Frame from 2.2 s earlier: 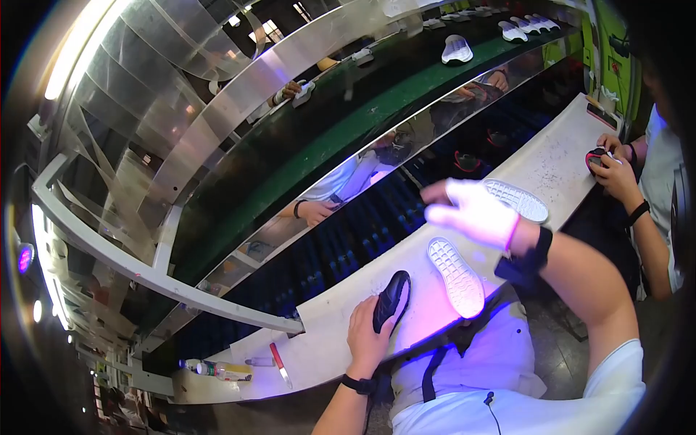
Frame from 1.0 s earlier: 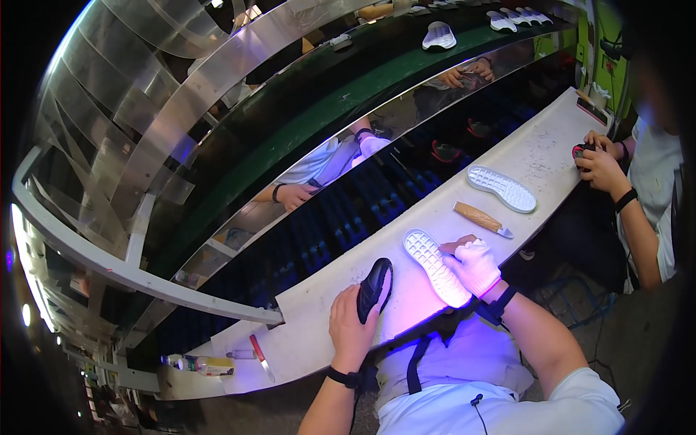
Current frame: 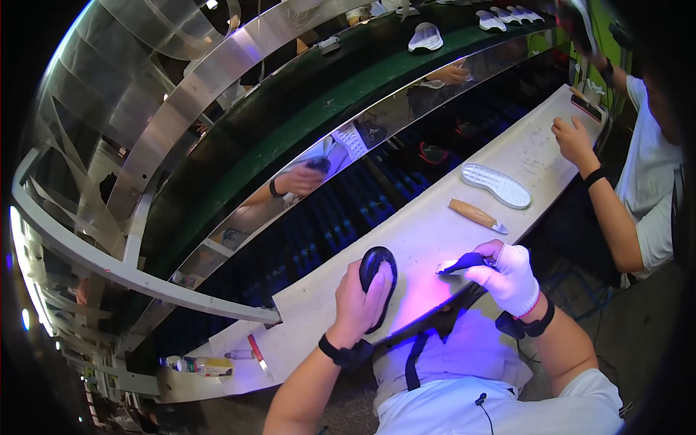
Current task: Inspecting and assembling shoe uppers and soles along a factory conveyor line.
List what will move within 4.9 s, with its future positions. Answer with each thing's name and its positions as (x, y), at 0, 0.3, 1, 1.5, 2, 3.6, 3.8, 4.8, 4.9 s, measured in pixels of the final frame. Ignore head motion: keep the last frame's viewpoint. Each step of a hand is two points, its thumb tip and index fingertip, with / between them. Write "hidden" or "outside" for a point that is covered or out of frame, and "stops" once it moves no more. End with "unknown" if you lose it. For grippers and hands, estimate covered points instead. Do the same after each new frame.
black shoe upper with pink laces: (377, 283) (405, 287) (415, 288) (416, 301) (415, 304) (384, 324) (405, 306) (457, 289) (461, 287)
white shoe sole with black tread: (468, 263) (460, 257) (430, 307) (427, 321) (428, 325) (388, 346) (411, 324) (466, 305) (470, 301)
left hand: (384, 274)/(371, 262) (410, 298)/(395, 269) (415, 311)/(401, 304) (424, 338)/(401, 331) (417, 345)/(396, 317) (374, 360)/(359, 314) (391, 345)/(382, 306) (462, 324)/(443, 309) (458, 321)/(444, 305)
right hand: (469, 271)/(472, 259) (475, 261)/(473, 250) (435, 318)/(449, 296) (431, 334)/(445, 314) (426, 348)/(448, 320) (407, 341)/(414, 325) (414, 338)/(426, 293) (476, 314)/(484, 290) (486, 305)/(492, 285)

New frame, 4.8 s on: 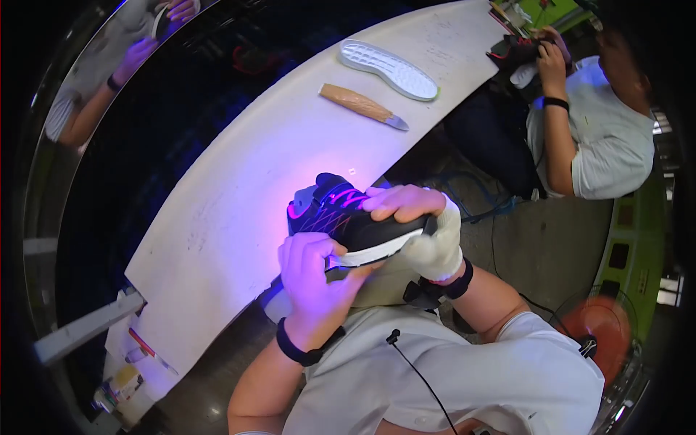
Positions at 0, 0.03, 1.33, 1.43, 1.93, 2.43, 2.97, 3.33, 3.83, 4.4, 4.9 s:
black shoe upper with pink laces: (350, 217) (355, 212) (243, 216) (241, 214) (325, 203) (307, 255) hidden hidden hidden hidden hidden
white shoe sole with black tread: (375, 250) (379, 243) (284, 168) (260, 182) (339, 179) (337, 289) hidden hidden hidden hidden hidden
left hand: (364, 262)/(334, 248) (357, 257)/(334, 243) (272, 237)/(236, 197) (271, 228)/(232, 197) (354, 243)/(291, 188) (330, 345)/(301, 257) unknown
right hand: (387, 254)/(396, 220) (400, 238)/(404, 209) (281, 105)/(257, 122) (236, 141)/(221, 151) (346, 157)/(295, 162) (343, 303)/(327, 219) (327, 143)/(328, 121) (320, 151)/(326, 138) (326, 147)/(334, 142) (323, 143)/(329, 140) (324, 140)/(327, 129)

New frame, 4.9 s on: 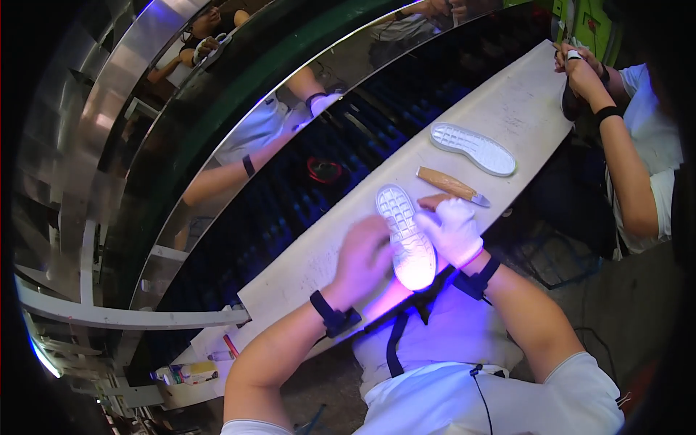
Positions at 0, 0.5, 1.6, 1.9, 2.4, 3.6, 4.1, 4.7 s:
black shoe upper with pink laces: (325, 170) (309, 182) (350, 281) (353, 310) (352, 348) (351, 315) (330, 317) (357, 319)
white shoe sole with black tread: (406, 237) (404, 240) (451, 259) (450, 252) (403, 333) (352, 353) (342, 354) (373, 351)
left hand: (393, 249)/(388, 234) (318, 170)/(303, 183) (375, 262)/(357, 256) (382, 295)/(359, 262) (394, 354)/(374, 339) (366, 364)/(341, 337) (339, 365)/(321, 325) (343, 369)/(331, 325)
right hand: (423, 217)/(426, 206) (415, 232)/(413, 220) (466, 255)/(460, 236) (474, 254)/(469, 240) (405, 341)/(420, 322) (376, 349)/(381, 327) (364, 346)/(373, 321) (388, 343)/(396, 308)

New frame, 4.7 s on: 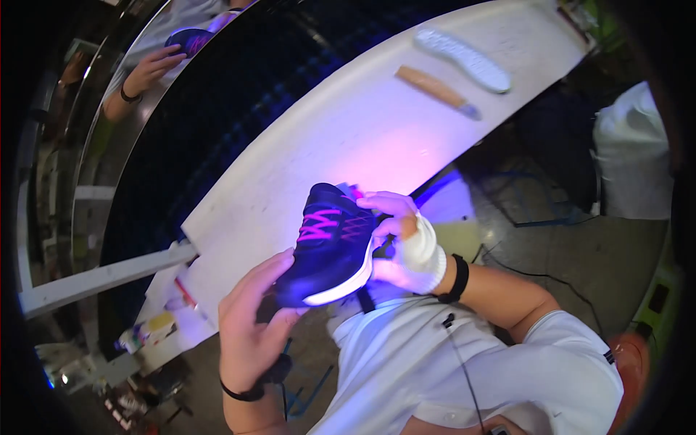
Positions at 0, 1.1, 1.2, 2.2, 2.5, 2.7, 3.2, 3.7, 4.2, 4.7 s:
black shoe upper with pink laces: (329, 241) (430, 188) (415, 176) (301, 178) (331, 149) (383, 168) (392, 246) (307, 229) hidden hidden
white shoe sole with black tread: (346, 285) (442, 218) (427, 206) (322, 144) (336, 110) (398, 147) (419, 264) (331, 253) hidden hidden
left hand: (308, 309)/(288, 251) (411, 247)/(399, 210) (386, 251)/(372, 189) (332, 207)/(296, 161) (358, 179)/(314, 134) (406, 218)/(346, 160) (382, 270)/(383, 204) (310, 257)/(285, 233) unknown
right hand: (361, 271)/(371, 225) (472, 213)/(471, 180) (489, 175)/(467, 169) (309, 107)/(292, 113) (316, 117)/(310, 116) (396, 131)/(367, 132) (415, 285)/(391, 208) (343, 261)/(337, 190) (394, 131)/(403, 114) (393, 131)/(403, 119)

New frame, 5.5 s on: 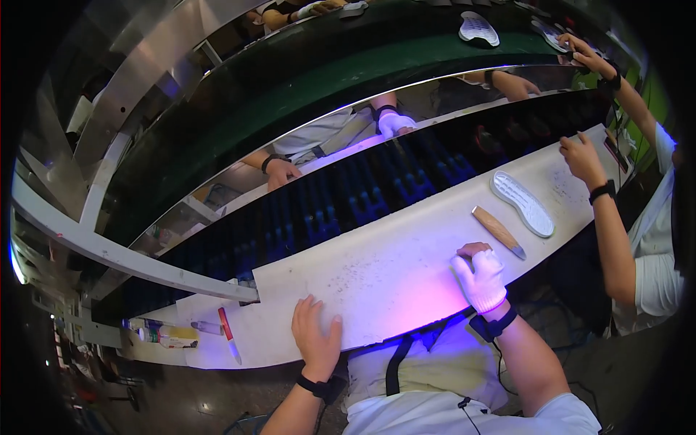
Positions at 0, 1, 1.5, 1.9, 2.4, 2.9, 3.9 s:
right hand: (455, 262)/(463, 256) (453, 262)/(461, 256) (452, 262)/(460, 258) (448, 264)/(457, 260) (449, 263)/(460, 259) (451, 265)/(461, 259) (457, 279)/(463, 264)

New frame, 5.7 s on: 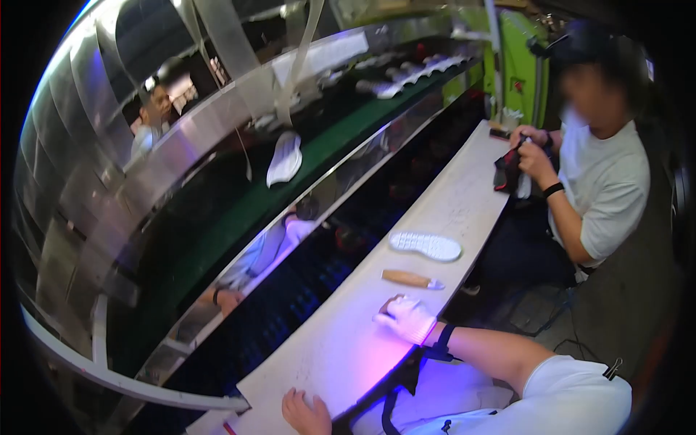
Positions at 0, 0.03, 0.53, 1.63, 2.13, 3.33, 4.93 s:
left hand: (319, 395)/(304, 389) (319, 396)/(304, 389) (313, 389)/(301, 386) (318, 395)/(303, 389) (292, 355)/(278, 340) (329, 404)/(321, 401) (319, 399)/(312, 398)
right hand: (380, 318)/(387, 312) (379, 311)/(386, 305) (329, 297)/(338, 287) (381, 314)/(393, 310) (385, 316)/(395, 312) (310, 133)/(317, 121) (506, 177)/(497, 175)

